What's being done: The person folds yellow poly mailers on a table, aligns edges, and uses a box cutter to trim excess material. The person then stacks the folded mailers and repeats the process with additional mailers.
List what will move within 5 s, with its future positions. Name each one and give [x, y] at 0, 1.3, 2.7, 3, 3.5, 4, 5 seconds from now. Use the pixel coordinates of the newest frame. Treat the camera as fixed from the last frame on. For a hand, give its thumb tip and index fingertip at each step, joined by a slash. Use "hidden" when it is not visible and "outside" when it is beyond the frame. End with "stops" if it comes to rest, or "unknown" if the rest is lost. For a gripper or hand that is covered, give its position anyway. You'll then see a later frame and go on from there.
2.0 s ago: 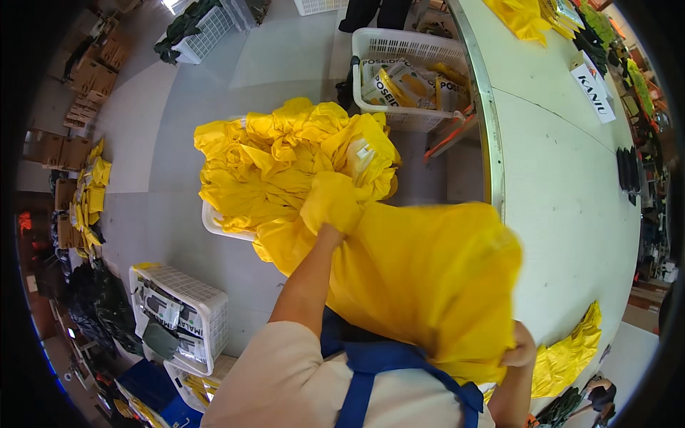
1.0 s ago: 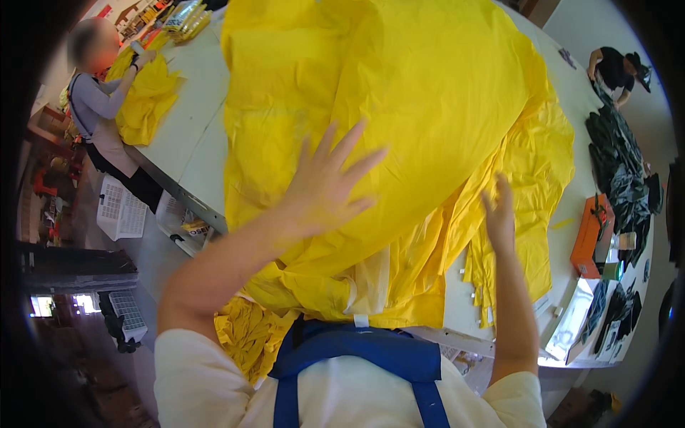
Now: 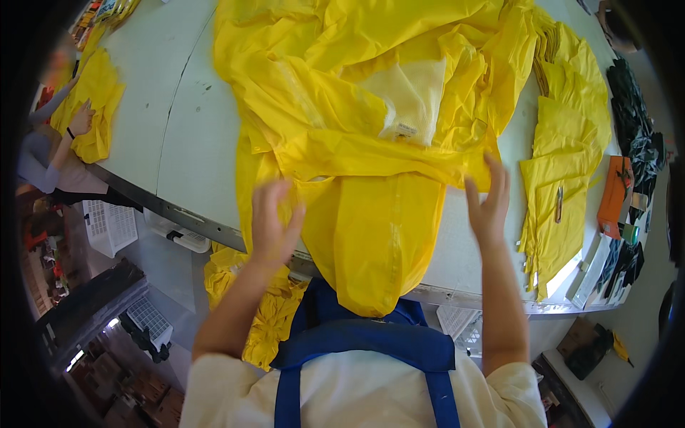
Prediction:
yellow hooded raincoat: [369, 112] [381, 131] [395, 124] [404, 134] [406, 140] [392, 136] [396, 118]
left hand: [299, 207]/[288, 184] [317, 163]/[320, 128] [340, 268]/[316, 258] [332, 262]/[329, 256] [326, 236]/[312, 231] [317, 211]/[307, 202] [412, 254]/[430, 228]
right hand: [468, 180]/[488, 156] [500, 253]/[498, 232] [507, 256]/[508, 244] [529, 245]/[531, 237] [438, 317]/[433, 310] [400, 296]/[392, 260] [478, 252]/[480, 236]

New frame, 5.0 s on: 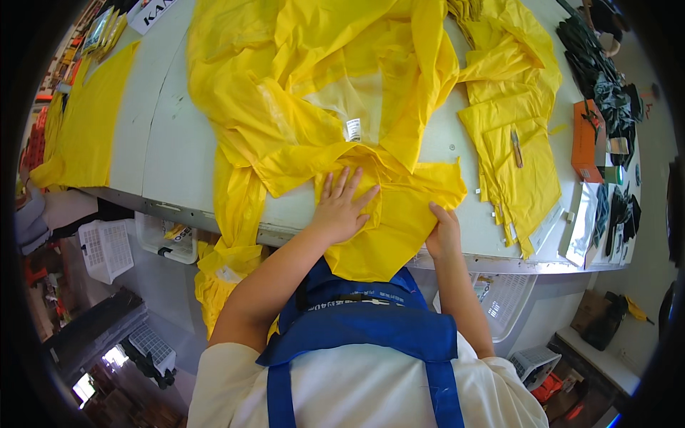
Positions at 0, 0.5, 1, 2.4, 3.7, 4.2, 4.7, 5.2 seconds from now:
yellow hooded raincoat: [326, 96] [320, 101] [324, 101] [319, 109] [313, 96] [309, 73] [292, 43] [307, 38]
small metal thread snips: [516, 148] [516, 148] [516, 148] [376, 205] [464, 183] stops
left hand: [366, 218]/[377, 189] [340, 188]/[326, 154] [359, 232]/[362, 206] [339, 198]/[340, 200] [355, 230]/[356, 205] [357, 185]/[352, 184] [364, 179]/[360, 173] [351, 165]/[351, 156]
right hand: [431, 204]/[434, 193] [353, 234]/[344, 204] [390, 199]/[381, 188] [376, 215]/[378, 202] [384, 181]/[374, 161] [374, 216]/[368, 196] [384, 179]/[385, 167] [379, 175]/[384, 160]

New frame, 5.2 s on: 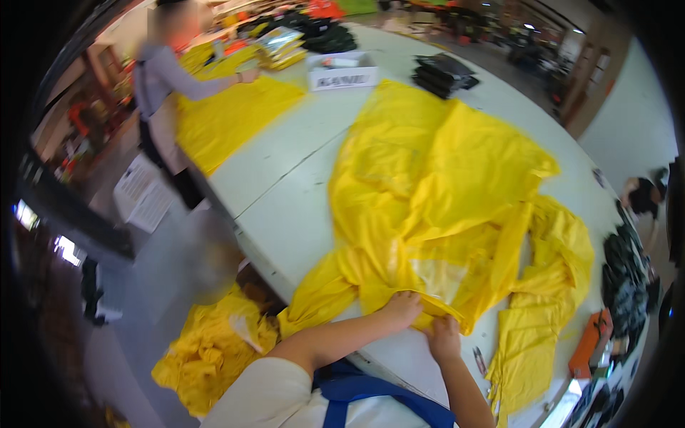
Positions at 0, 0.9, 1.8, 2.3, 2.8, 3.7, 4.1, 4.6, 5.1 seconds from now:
yellow hooded raincoat: [433, 209] [428, 217] [416, 258] [414, 259] [420, 259] [422, 265] [423, 264] [421, 261] [423, 268]
left hand: [412, 315]/[415, 309] [397, 327]/[401, 320] [426, 362]/[425, 357] [426, 358]/[423, 355] [422, 351]/[420, 349] [418, 342]/[417, 339] [416, 348]/[414, 346] [363, 337]/[365, 328] [448, 402]/[470, 386]
right hand: [427, 331]/[435, 323] [417, 340]/[424, 336] [445, 350]/[443, 345] [436, 364]/[442, 359] [435, 361]/[442, 358] [438, 358]/[445, 356] [428, 355]/[433, 354] [451, 354]/[455, 345] [493, 281]/[501, 271]

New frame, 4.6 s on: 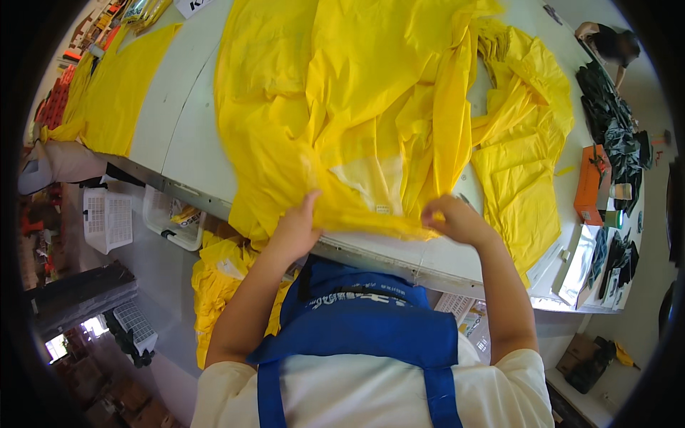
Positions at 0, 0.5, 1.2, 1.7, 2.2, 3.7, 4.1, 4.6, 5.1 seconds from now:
yellow hooded raincoat: [348, 112] [360, 122] [336, 145] [341, 124] [295, 119] [276, 129] [272, 132] [241, 116] [248, 113]
left hand: [320, 224]/[318, 213] [442, 278]/[463, 251] [366, 231]/[361, 196] [363, 237]/[362, 201] [262, 161]/[261, 143] [244, 199]/[237, 195] [225, 191]/[222, 188] [223, 159]/[217, 155] [252, 188]/[246, 180]
right hand: [429, 213]/[430, 201] [455, 118]/[462, 105] [460, 71]/[473, 70] [516, 13]/[519, 14] [323, 223]/[303, 205] [273, 182]/[275, 181] [278, 177]/[281, 181] [240, 160]/[247, 165] [254, 151]/[261, 151]

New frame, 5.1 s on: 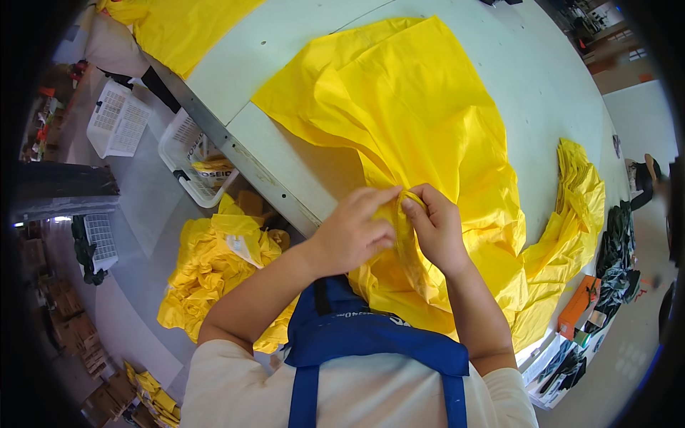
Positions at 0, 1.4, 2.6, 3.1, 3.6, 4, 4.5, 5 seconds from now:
yellow hooded raincoat: [417, 160] [442, 221] [482, 174] [439, 244] [447, 252] [442, 251] [435, 247] [427, 243]
left hand: [388, 243]/[387, 233] [346, 207]/[329, 196] unknown
right hand: [404, 205]/[406, 205] [547, 297]/[555, 290] [524, 339]/[521, 345] [467, 338]/[470, 338] [446, 339]/[450, 336] [440, 316]/[441, 313] [434, 314]/[433, 311] [439, 294]/[436, 295]

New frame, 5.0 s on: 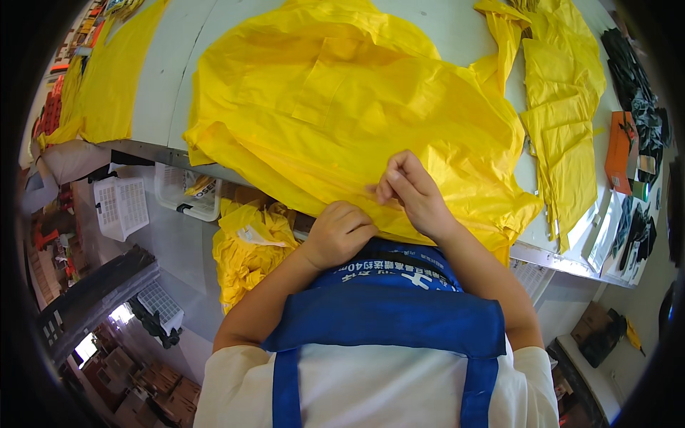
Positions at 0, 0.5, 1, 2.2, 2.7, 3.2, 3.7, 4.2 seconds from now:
yellow hooded raincoat: [359, 128] [344, 121] [369, 131] [392, 129] [384, 128] [366, 122] [355, 125] [348, 122]
left hand: [368, 235]/[372, 229] [343, 203]/[346, 199] [346, 203]/[352, 196] [418, 201]/[412, 196] [377, 181]/[374, 171] [277, 165]/[274, 160] [299, 173]/[292, 167] [299, 177]/[291, 172]
right hand: [389, 175]/[388, 178] [374, 186]/[370, 181] [565, 225]/[574, 211] [497, 207]/[494, 211] [535, 200]/[536, 204] [379, 182]/[381, 174] [386, 184]/[391, 180] [386, 185]/[393, 181]

